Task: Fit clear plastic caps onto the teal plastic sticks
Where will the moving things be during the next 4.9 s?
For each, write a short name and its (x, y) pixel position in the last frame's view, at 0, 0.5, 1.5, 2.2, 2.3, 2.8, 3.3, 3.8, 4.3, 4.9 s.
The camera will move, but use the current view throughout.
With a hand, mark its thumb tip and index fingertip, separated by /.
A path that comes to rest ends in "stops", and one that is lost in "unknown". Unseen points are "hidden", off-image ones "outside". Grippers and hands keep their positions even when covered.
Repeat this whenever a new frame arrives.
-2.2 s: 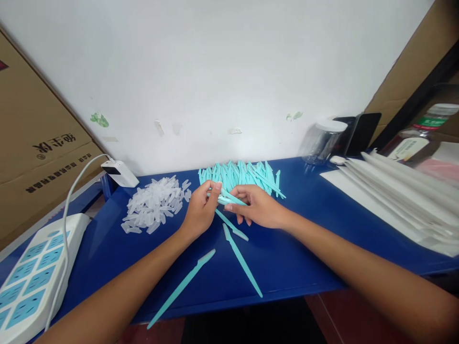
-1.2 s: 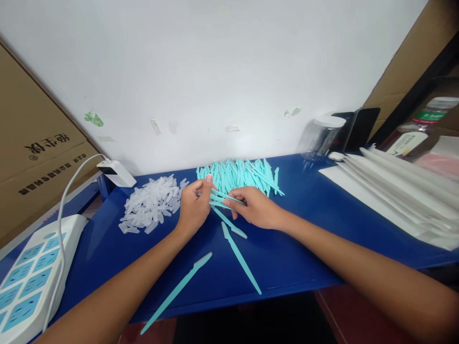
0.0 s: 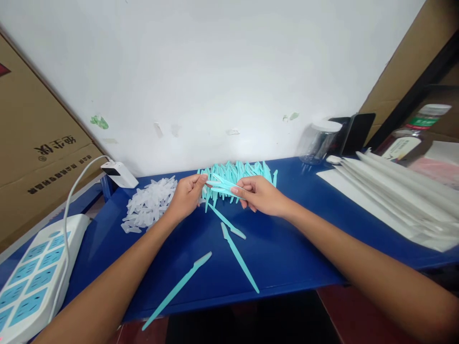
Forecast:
bunch of teal plastic sticks: (224, 186) (240, 170) hidden hidden hidden hidden hidden hidden hidden hidden
teal plastic stick: (178, 288) (178, 288) (178, 288) (185, 258) (185, 253) (220, 210) (215, 206) (219, 212) (228, 205) hidden
teal plastic stick: (240, 259) (240, 259) (240, 259) (261, 235) (264, 236) (235, 202) (218, 214) (223, 214) (235, 204) hidden
teal plastic stick: (226, 221) (226, 221) (226, 221) (226, 221) (229, 221) (241, 164) (244, 184) (230, 204) (233, 208) hidden
left hand: (209, 174)/(210, 187) (184, 164)/(182, 177) (196, 253)/(189, 238) (210, 250)/(203, 240) (212, 246)/(203, 242) (223, 183)/(223, 192) (225, 190)/(227, 195) (231, 190)/(233, 198) (240, 197)/(245, 208) (225, 188)/(224, 196)
right hand: (229, 189)/(241, 199) (243, 176)/(253, 186) (247, 175)/(255, 183) (240, 239)/(257, 226) (242, 238)/(259, 222) (231, 185)/(243, 192) (238, 179)/(230, 179) (228, 186)/(229, 188) (225, 185)/(232, 196) (219, 205)/(231, 217)

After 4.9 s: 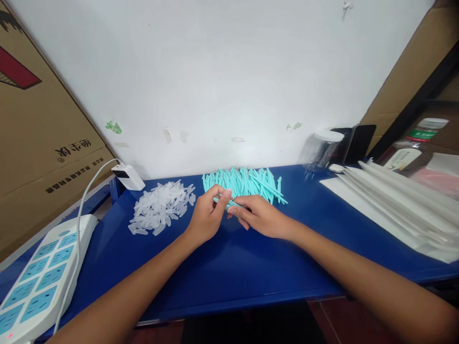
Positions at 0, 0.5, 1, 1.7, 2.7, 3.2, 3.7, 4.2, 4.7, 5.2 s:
small bunch of teal plastic sticks: (231, 203) (230, 195) (242, 179) (234, 183) (259, 172) (262, 168) hidden hidden hidden hidden
left hand: (232, 192)/(230, 201) (220, 182)/(219, 190) (186, 162)/(188, 174) (234, 191)/(231, 198) (187, 171)/(187, 180) (208, 185)/(205, 184) (231, 210)/(222, 180) (227, 196)/(228, 194) (217, 189)/(218, 185) (202, 178)/(202, 176)
right hand: (226, 209)/(238, 221) (233, 197)/(241, 211) (247, 181)/(254, 197) (237, 190)/(247, 199) (258, 174)/(261, 184) (265, 169)/(260, 176) (262, 172)/(268, 180) (271, 168)/(273, 174) (260, 175)/(259, 177) (263, 176)/(268, 180)

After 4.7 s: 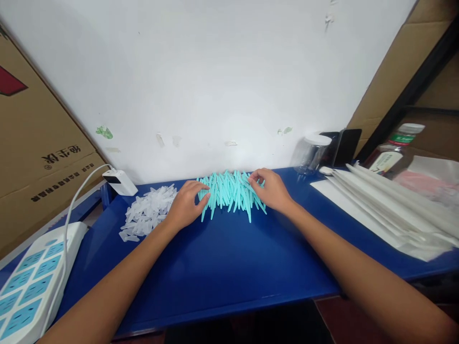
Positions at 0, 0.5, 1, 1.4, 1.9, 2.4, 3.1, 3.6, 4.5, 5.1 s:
left hand: (210, 195)/(211, 192) (194, 185)/(194, 182) (193, 186)/(192, 183) (193, 188)/(194, 185) (194, 188)/(195, 189) (194, 187)/(196, 189) (195, 188)/(196, 189) (194, 187)/(196, 189) (195, 188)/(197, 188) (190, 186)/(190, 186)
right hand: (252, 180)/(251, 182) (255, 182)/(260, 185) (254, 185)/(258, 187) stops

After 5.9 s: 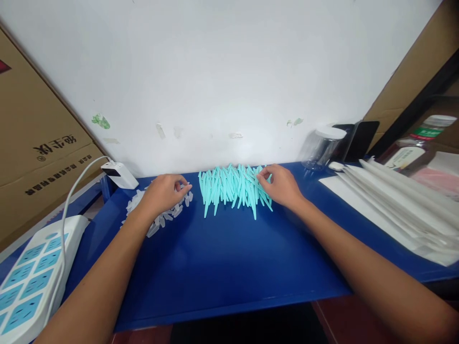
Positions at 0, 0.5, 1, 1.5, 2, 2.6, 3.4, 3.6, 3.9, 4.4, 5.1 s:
teal plastic stick: hidden hidden hidden (240, 180) (231, 189) (229, 195) (295, 177) (303, 185) stops
teal plastic stick: hidden hidden hidden hidden hidden hidden (282, 189) (282, 189) (285, 183) (246, 180) (232, 193)
clear plastic cap: (187, 187) (195, 195) (195, 191) (207, 196) (212, 187) (214, 194) (289, 172) stops
clear plastic cap: hidden hidden hidden hidden hidden hidden hidden hidden (191, 195) (197, 186) (217, 190)
left hand: (192, 186)/(187, 188) (197, 195)/(194, 198) (201, 179)/(203, 175) (217, 190)/(212, 191) (215, 187)/(214, 181) (218, 191)/(218, 186) (189, 193)/(187, 191) (190, 196)/(189, 196) (190, 195)/(191, 195) (204, 181)/(206, 176) (216, 185)/(213, 187)
right hand: (260, 177)/(261, 179) (249, 189)/(262, 194) (257, 186)/(262, 185) (250, 178)/(250, 180) (246, 182)/(248, 188) (242, 186)/(244, 192) (298, 173)/(303, 175) (277, 179)/(288, 184) (277, 176)/(283, 182) (249, 178)/(251, 183) (238, 194)/(242, 199)

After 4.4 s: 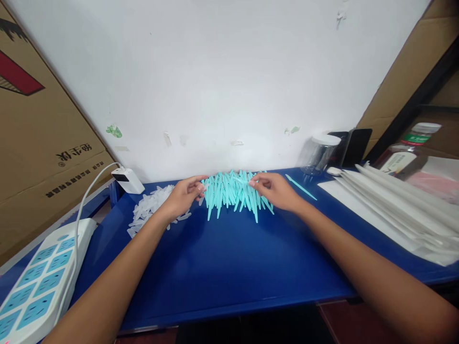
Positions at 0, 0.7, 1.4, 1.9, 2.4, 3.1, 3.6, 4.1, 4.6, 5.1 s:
teal plastic stick: (247, 183) (234, 196) (234, 192) hidden hidden hidden (298, 191) stops
teal plastic stick: hidden hidden hidden hidden (271, 195) (248, 176) (235, 190) (236, 186) (231, 194) (287, 182)
clear plastic cap: (202, 189) (220, 193) (219, 190) hidden hidden hidden (285, 179) stops
clear plastic cap: hidden hidden hidden hidden hidden (199, 194) (217, 189) (219, 187) (212, 194) (280, 177)
left hand: (207, 185)/(209, 181) (219, 188)/(216, 190) (221, 192)/(218, 189) (213, 192)/(212, 187) (198, 204)/(193, 202) (203, 192)/(201, 196) (212, 182)/(211, 186) (217, 185)/(214, 188) (225, 192)/(221, 195) (193, 196)/(191, 190)
right hand: (250, 182)/(252, 187) (240, 197)/(244, 202) (242, 193)/(247, 200) (272, 174)/(272, 179) (265, 193)/(275, 196) (256, 177)/(260, 184) (244, 191)/(250, 196) (245, 188)/(251, 194) (240, 195)/(245, 201) (282, 178)/(290, 182)

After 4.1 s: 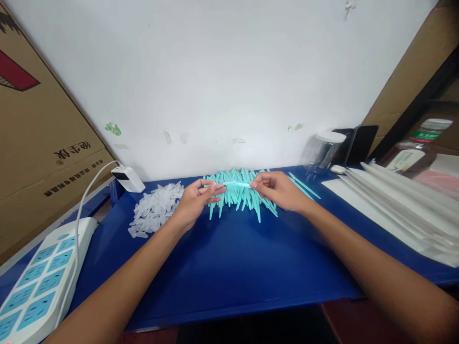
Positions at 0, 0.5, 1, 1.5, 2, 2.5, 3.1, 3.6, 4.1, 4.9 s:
teal plastic stick: (238, 184) (233, 193) (289, 181) (290, 182) (291, 184) (292, 187) (292, 187) (292, 187) (292, 187) hidden
teal plastic stick: hidden hidden hidden (273, 178) (264, 170) (239, 191) (240, 189) (239, 192) (286, 172) hidden
clear plastic cap: (221, 185) (213, 193) (282, 175) (282, 175) (282, 176) (282, 176) (282, 176) (282, 176) (282, 176) hidden
clear plastic cap: hidden hidden hidden (188, 194) (199, 186) (219, 194) (223, 193) (227, 195) (280, 171) hidden
left hand: (219, 184)/(215, 186) (227, 191)/(223, 194) (194, 195)/(192, 189) (191, 195)/(192, 194) (203, 186)/(201, 188) (223, 192)/(221, 194) (223, 192)/(221, 194) (227, 196)/(224, 199) (204, 193)/(198, 193) (198, 210)/(195, 208)
right hand: (247, 186)/(254, 193) (242, 195)/(247, 200) (285, 176)/(292, 181) (271, 179)/(277, 185) (264, 168)/(264, 174) (246, 189)/(246, 195) (250, 186)/(249, 192) (247, 191)/(247, 197) (290, 170)/(292, 174) (269, 191)/(276, 197)

